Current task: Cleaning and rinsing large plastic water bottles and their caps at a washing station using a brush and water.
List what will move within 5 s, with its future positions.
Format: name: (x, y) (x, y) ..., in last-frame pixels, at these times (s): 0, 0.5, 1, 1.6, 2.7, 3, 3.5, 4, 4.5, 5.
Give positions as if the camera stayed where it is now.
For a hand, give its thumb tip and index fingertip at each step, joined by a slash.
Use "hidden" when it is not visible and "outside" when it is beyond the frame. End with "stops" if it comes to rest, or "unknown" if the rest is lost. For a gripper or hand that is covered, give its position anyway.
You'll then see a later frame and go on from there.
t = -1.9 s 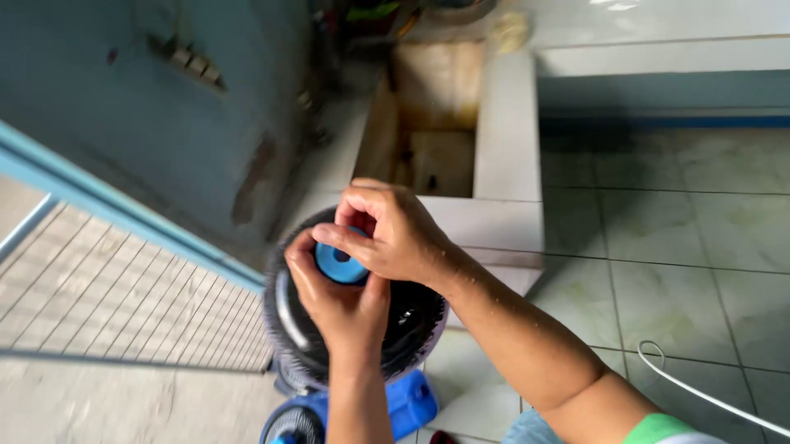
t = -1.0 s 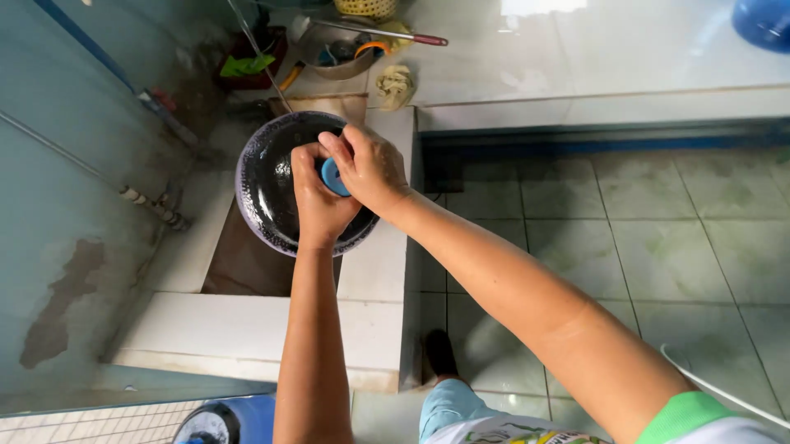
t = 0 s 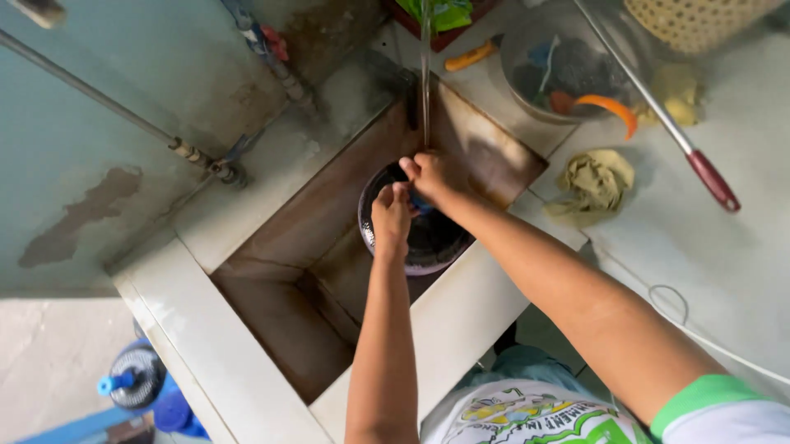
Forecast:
large purple water bottle with black shoulder: (416, 222) (414, 208) (439, 170) (418, 178) (436, 241) (429, 249) (427, 253) (419, 244) (414, 241) (411, 243)
round blue bottle cap: (418, 197) hidden hidden (522, 98) stops
blue plastic neck seal: hidden hidden (450, 131) (417, 167) (407, 240) (395, 257) (405, 264) stops
orange-handled knife: (485, 51) (485, 51) (485, 51) (479, 63) (469, 283) (447, 329) (431, 353) (419, 355) (412, 357) (411, 348)
left hand: (412, 186)/(412, 182) (452, 167)/(407, 183) (444, 137)/(414, 124) (434, 179)/(416, 153) (394, 230)/(405, 223) (379, 253)/(394, 235) (401, 264)/(400, 245) stops
right hand: (405, 157)/(418, 166) (392, 165)/(411, 173) (464, 83)/(473, 106) (440, 78)/(449, 69) (475, 300)/(463, 313) (458, 341)/(440, 348) (432, 365)/(423, 338) (423, 367)/(415, 354) (416, 372)/(412, 351) (418, 358)/(411, 351)

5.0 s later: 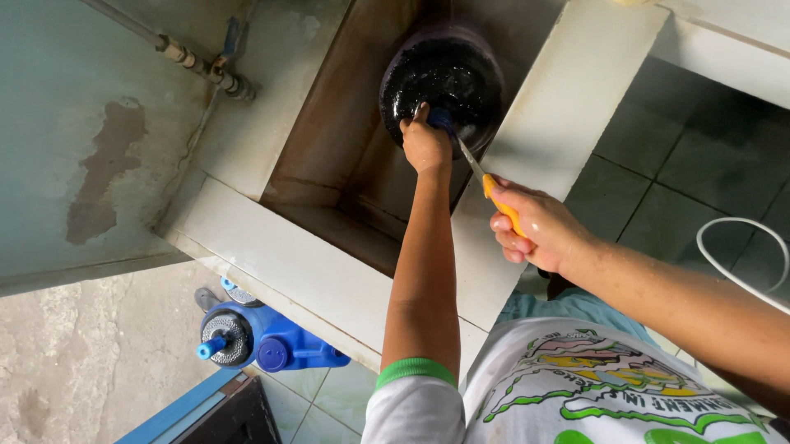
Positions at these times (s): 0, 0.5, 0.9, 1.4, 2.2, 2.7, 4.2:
large purple water bottle with black shoulder: (442, 86) (439, 88) (444, 76) (444, 73) (472, 53) outside outside
blue plastic neck seal: (439, 120) (439, 120) (439, 106) (439, 102) (459, 46) outside hidden
orange-handled knife: (485, 180) (492, 137) (498, 173) (473, 160) (600, 9) outside outside
left hand: (431, 125)/(424, 101) (427, 125)/(426, 103) (429, 117)/(427, 92) (426, 108)/(423, 86) (447, 34)/(441, 24) outside outside/(405, 2)
right hand: (495, 191)/(484, 190) (489, 178)/(482, 145) (506, 193)/(497, 169) (473, 178)/(472, 149) (577, 53)/outside outside outside

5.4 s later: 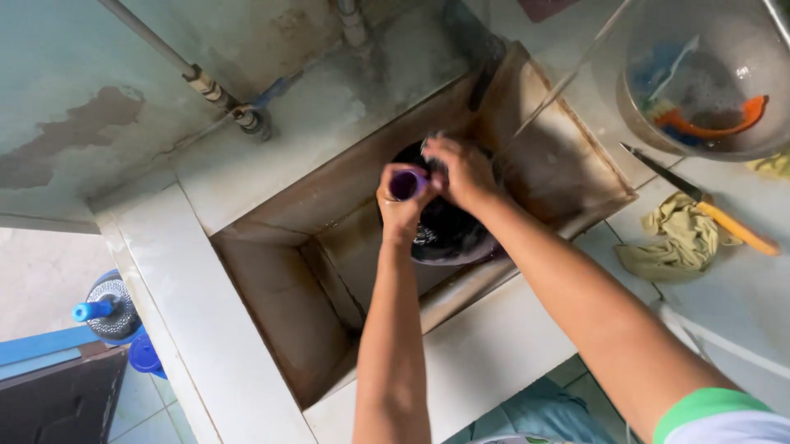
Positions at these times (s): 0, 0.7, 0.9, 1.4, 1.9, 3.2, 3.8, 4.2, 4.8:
large purple water bottle with black shoulder: (447, 212) (457, 203) (449, 195) (432, 184) (437, 198) (430, 193) (419, 223) (416, 232) (421, 232)
steel wool scrubber: (434, 150) (444, 150) (450, 139) (457, 173) (443, 162) (466, 182) (437, 171) (456, 171) (486, 171)
left hand: (428, 171)/(406, 168) (417, 158)/(424, 162) (409, 151)/(413, 153) (419, 156)/(393, 155) (393, 180)/(371, 183) (415, 163)/(392, 168) (322, 225)/(332, 223) (319, 241)/(326, 240) (322, 232)/(330, 231)
right hand: (434, 164)/(429, 143) (442, 156)/(439, 140) (448, 172)/(441, 151) (446, 203)/(439, 185) (444, 175)/(438, 158) (453, 219)/(444, 211) (431, 176)/(438, 167) (405, 177)/(426, 169) (468, 181)/(473, 169)

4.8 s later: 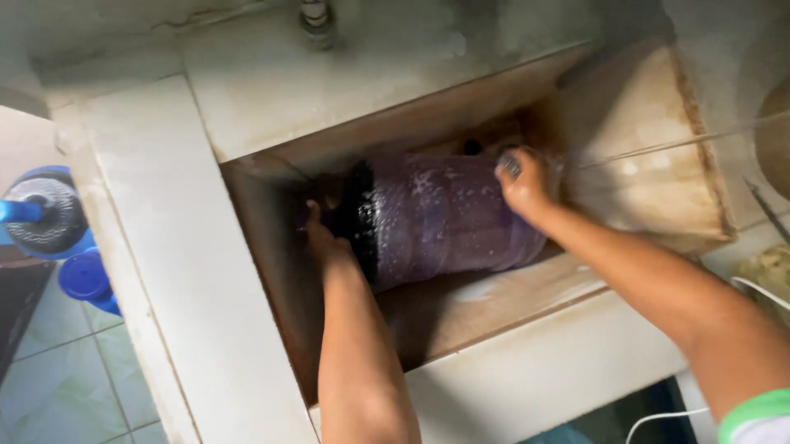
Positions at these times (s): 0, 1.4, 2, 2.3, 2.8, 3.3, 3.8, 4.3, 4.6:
large purple water bottle with black shoulder: (432, 218) (446, 228) (441, 225) (438, 231) (433, 236) (435, 222) (443, 217) (436, 201) (432, 225)
steel wool scrubber: (511, 164) (487, 235) (410, 151) (509, 229) (515, 190) (495, 177) (413, 167) (477, 135) (508, 201)
left hand: (314, 197)/(321, 196) (323, 216)/(332, 220) (319, 213)/(329, 214) (306, 223)/(316, 218) (299, 223)/(312, 217) (311, 206)/(319, 205) (321, 196)/(325, 198) (319, 202)/(321, 198) (307, 210)/(313, 209)
right hand: (487, 171)/(494, 158) (466, 249)/(449, 230) (405, 187)/(417, 177) (500, 255)/(479, 237) (506, 201)/(493, 180) (485, 184)/(479, 172) (407, 209)/(396, 189) (467, 166)/(480, 163) (501, 213)/(483, 190)

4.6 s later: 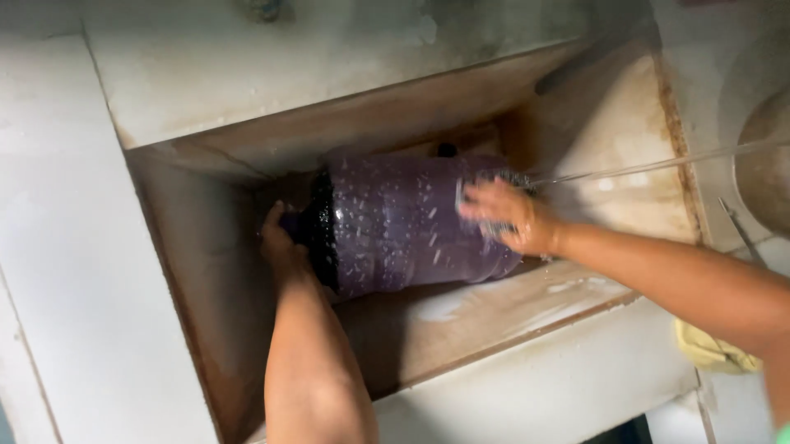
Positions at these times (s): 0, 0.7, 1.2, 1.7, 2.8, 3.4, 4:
large purple water bottle with black shoulder: (410, 222) (412, 208) (410, 225) (450, 167) (399, 187) (375, 172) (378, 189)
steel wool scrubber: (490, 205) (496, 134) (505, 150) (526, 192) (746, 127) (723, 145) (341, 59)
left hand: (277, 197)/(285, 197) (266, 200)/(276, 198) (275, 222)/(295, 213) (314, 183)/(354, 196) (353, 157)/(313, 84) (331, 151)/(254, 130) (352, 198)/(251, 170)
right hand: (482, 217)/(466, 191) (483, 148)/(480, 139) (486, 151)/(479, 163) (480, 227)/(517, 154) (716, 133)/(741, 114) (727, 148)/(739, 108) (349, 85)/(316, 59)

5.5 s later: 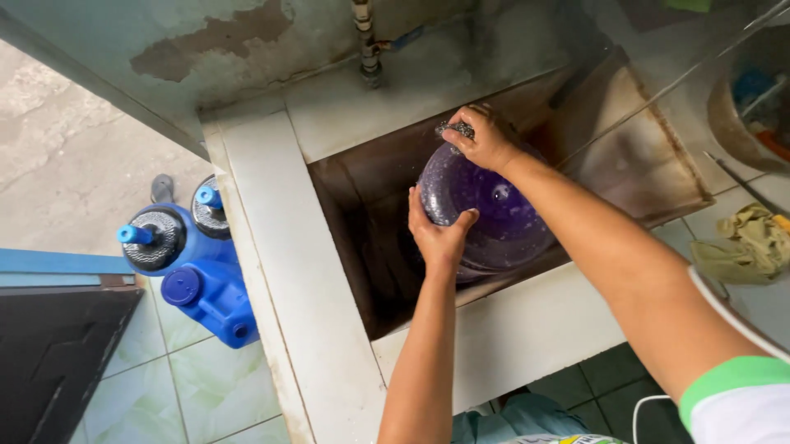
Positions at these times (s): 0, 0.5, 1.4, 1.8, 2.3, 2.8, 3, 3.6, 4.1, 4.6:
large purple water bottle with black shoulder: (488, 210) (493, 210) (485, 211) (484, 225) (483, 206) (480, 207) (473, 206) (485, 206) (480, 208) (494, 202)
steel wool scrubber: (459, 131) (427, 178) (418, 181) (433, 170) (429, 176) (444, 140) (457, 131) (506, 140) (476, 146) (445, 155)
left hand: (473, 211)/(417, 185) (473, 210)/(421, 194) (455, 208)/(406, 193) (454, 220)/(411, 197) (458, 211)/(404, 198) (448, 201)/(404, 185) (451, 203)/(404, 193) (456, 192)/(415, 178) (447, 187)/(412, 172) (464, 201)/(421, 184)
right hand: (437, 145)/(445, 136) (421, 176)/(431, 155) (400, 187)/(410, 169) (414, 178)/(420, 169) (433, 185)/(417, 173) (435, 165)/(426, 154) (447, 154)/(440, 145) (486, 164)/(485, 146) (463, 185)/(459, 160) (436, 175)/(432, 160)

